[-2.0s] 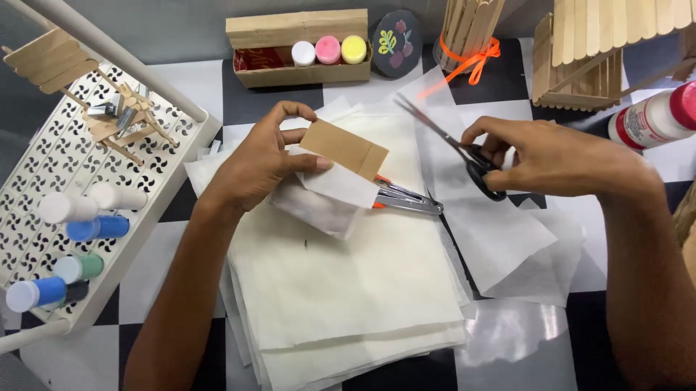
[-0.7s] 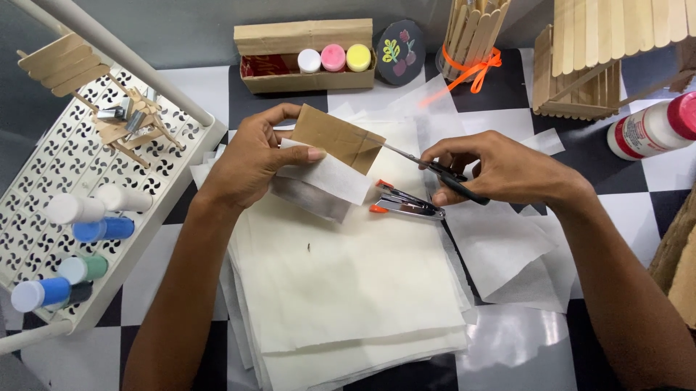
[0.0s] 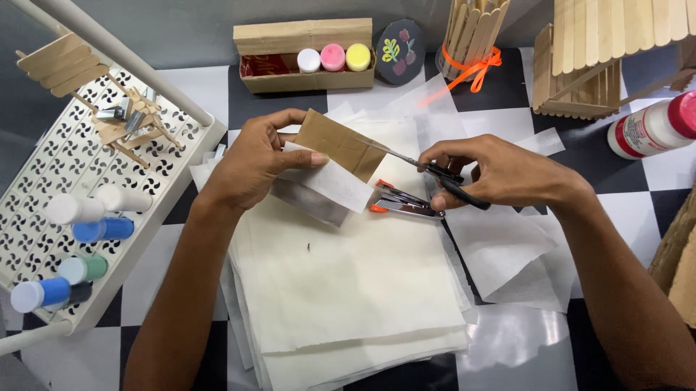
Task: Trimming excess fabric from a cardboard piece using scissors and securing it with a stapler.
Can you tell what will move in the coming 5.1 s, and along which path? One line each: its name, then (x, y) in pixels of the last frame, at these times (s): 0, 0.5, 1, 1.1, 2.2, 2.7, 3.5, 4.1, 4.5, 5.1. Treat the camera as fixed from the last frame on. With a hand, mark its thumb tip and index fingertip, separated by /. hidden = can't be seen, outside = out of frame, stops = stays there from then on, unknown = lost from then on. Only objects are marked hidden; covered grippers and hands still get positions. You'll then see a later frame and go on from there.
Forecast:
cardboard square with white fabric: (329, 167) (331, 169) (332, 175) (333, 177) (342, 189) (352, 199) (354, 207) (348, 189) (354, 174) (387, 183)
black-handled scissors: (426, 167) (425, 173) (423, 178) (423, 178) (420, 184) (415, 187) (407, 185) (452, 149) (447, 152) (455, 158)
left hand: (327, 160)/(327, 124) (326, 161)/(331, 134) (330, 172)/(332, 140) (330, 173)/(332, 142) (339, 184)/(346, 155) (353, 197)/(362, 166) (355, 197)/(365, 166) (342, 154)/(350, 129) (321, 133)/(339, 121) (364, 156)/(372, 149)
right hand: (431, 208)/(421, 177) (433, 212)/(418, 182) (424, 217)/(411, 182) (427, 218)/(413, 185) (418, 223)/(413, 197) (410, 225)/(406, 195) (406, 225)/(406, 196) (449, 194)/(456, 135) (459, 168)/(466, 132) (419, 150)/(422, 117)

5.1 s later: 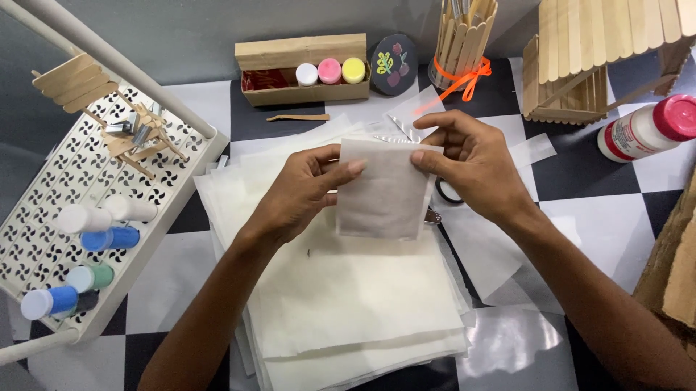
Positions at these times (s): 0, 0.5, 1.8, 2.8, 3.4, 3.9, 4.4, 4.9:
cardboard square with white fabric: (383, 190) (374, 183) (379, 145) (371, 107) (385, 111) (382, 112) (370, 109) (364, 124)
left hand: (360, 164)/(368, 157) (350, 154)/(353, 155) (332, 136)/(310, 138) (341, 149)/(355, 168) (368, 162)/(371, 160) (355, 151)/(361, 169) (346, 149)/(354, 156) (382, 173)/(356, 141)
right hand: (413, 157)/(415, 126) (412, 152)/(424, 126) (432, 150)/(428, 144) (397, 175)/(437, 126) (413, 159)/(438, 109) (417, 152)/(425, 131) (404, 177)/(399, 162) (398, 177)/(398, 167)

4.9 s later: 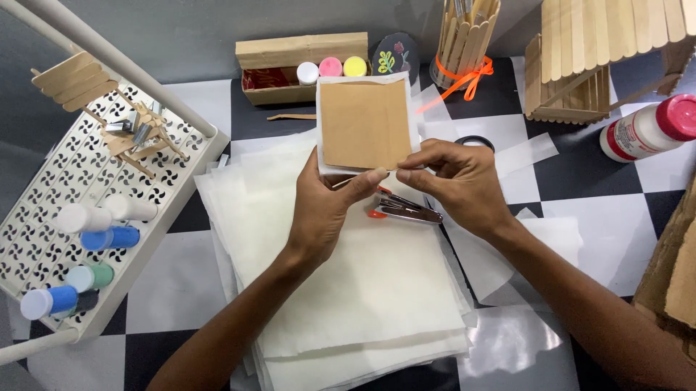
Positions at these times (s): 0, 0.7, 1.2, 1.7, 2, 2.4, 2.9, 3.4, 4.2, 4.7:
cardboard square with white fabric: (365, 124) (367, 118) (377, 115) (367, 117) (365, 114) (374, 117) (344, 108) (324, 126) (343, 129) (333, 135)
black-handled scissors: (457, 150) (457, 150) (457, 150) (457, 150) (457, 150) (457, 150) (457, 150) (443, 157) (452, 163) (431, 147)
left hand: (384, 173)/(357, 141) (361, 158)/(356, 150) (382, 180)/(370, 150) (364, 162)/(331, 124) (354, 157)/(330, 129) (357, 154)/(349, 141) (347, 148)/(299, 107) (343, 157)/(316, 141) (328, 149)/(320, 138) (345, 167)/(331, 141)
right hand: (399, 177)/(399, 167) (404, 167)/(403, 156) (417, 152)/(416, 142) (410, 163)/(407, 149) (414, 181)/(407, 153) (410, 176)/(408, 164) (454, 155)/(451, 136) (469, 193)/(461, 149) (468, 187)/(460, 162) (428, 187)/(427, 159)

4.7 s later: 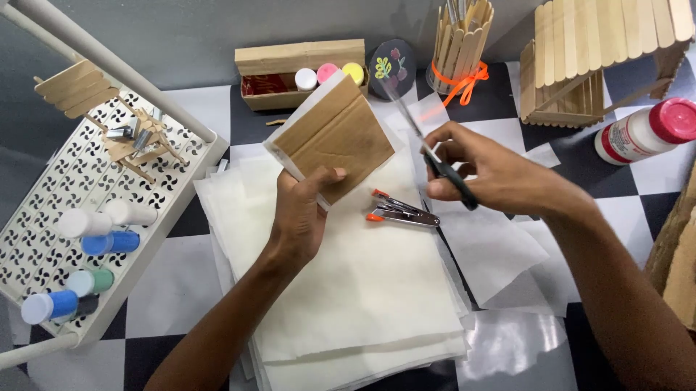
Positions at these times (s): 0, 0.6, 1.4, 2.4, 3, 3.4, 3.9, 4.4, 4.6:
cardboard square with white fabric: (331, 139) (340, 145) (344, 152) (351, 160) (355, 162) (357, 164) (332, 142) (366, 151) (382, 159)
black-handled scissors: (426, 150) (413, 160) (408, 160) (413, 163) (414, 159) (418, 158) (449, 156) (420, 155) (420, 155)
left hand: (343, 171)/(329, 145) (358, 169)/(319, 147) (372, 150)/(332, 140) (371, 160)/(341, 143) (375, 160)/(341, 148) (380, 160)/(345, 151) (335, 157)/(327, 133) (365, 174)/(359, 139) (377, 184)/(383, 148)
right hand: (425, 190)/(424, 162) (408, 198)/(409, 163) (403, 196)/(406, 164) (405, 195)/(407, 167) (407, 195)/(409, 167) (411, 194)/(414, 164) (452, 192)/(455, 143) (429, 150)/(418, 116) (432, 149)/(427, 126)

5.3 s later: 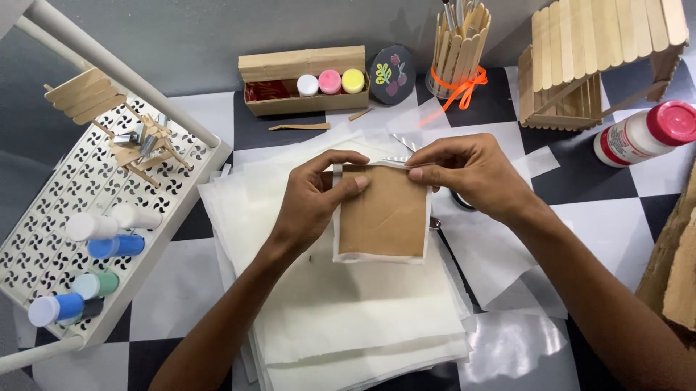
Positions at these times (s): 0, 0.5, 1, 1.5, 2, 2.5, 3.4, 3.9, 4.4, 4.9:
cardboard square with white fabric: (382, 213) (378, 209) (381, 205) (385, 228) (381, 226) (386, 228) (385, 236) (383, 235) (385, 240) (390, 241)
left hand: (366, 182)/(366, 158) (359, 175)/(361, 164) (362, 181)/(365, 172) (376, 179)/(386, 190) (372, 194)/(378, 182) (364, 181)/(370, 203) (364, 207)/(377, 185) (366, 203)/(381, 186) (370, 212)/(383, 195) (371, 205)/(382, 201)
right hand: (411, 177)/(406, 163) (417, 169)/(404, 175) (409, 177)/(411, 166) (410, 197)/(407, 187) (401, 174)/(399, 171) (399, 186)/(394, 182) (405, 188)/(396, 182) (399, 184)/(395, 180) (401, 195)/(393, 199) (404, 194)/(392, 195)

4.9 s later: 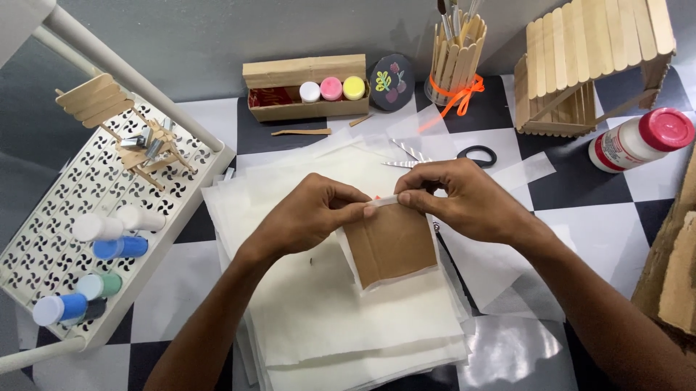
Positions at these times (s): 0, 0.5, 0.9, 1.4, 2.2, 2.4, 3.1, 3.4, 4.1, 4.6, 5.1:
cardboard square with white fabric: (389, 243) (396, 193) (390, 161) (389, 162) (321, 118) (315, 114) (319, 118) (323, 119) (331, 121) stops
metal stapler with orange tips: (435, 226) (435, 226) (435, 226) (435, 226) (395, 216) (392, 218) (383, 206) (380, 208) (390, 215) (395, 208) (402, 193)
left hand: (371, 207)/(381, 205) (364, 196)/(364, 215) (408, 243)/(393, 239) (383, 197)/(406, 211) (342, 161)/(349, 168) (336, 159)/(343, 164) (341, 162)/(348, 167) (343, 164)/(352, 168) (351, 168)/(360, 176) stops
right hand: (403, 197)/(392, 198) (415, 186)/(420, 194) (436, 167)/(425, 179) (435, 195)/(422, 199) (387, 230)/(401, 190) (390, 236)/(392, 206) (388, 213)/(385, 196) (387, 210)/(385, 197) (396, 223)/(372, 191) (403, 222)/(377, 186) (409, 195)/(380, 182)

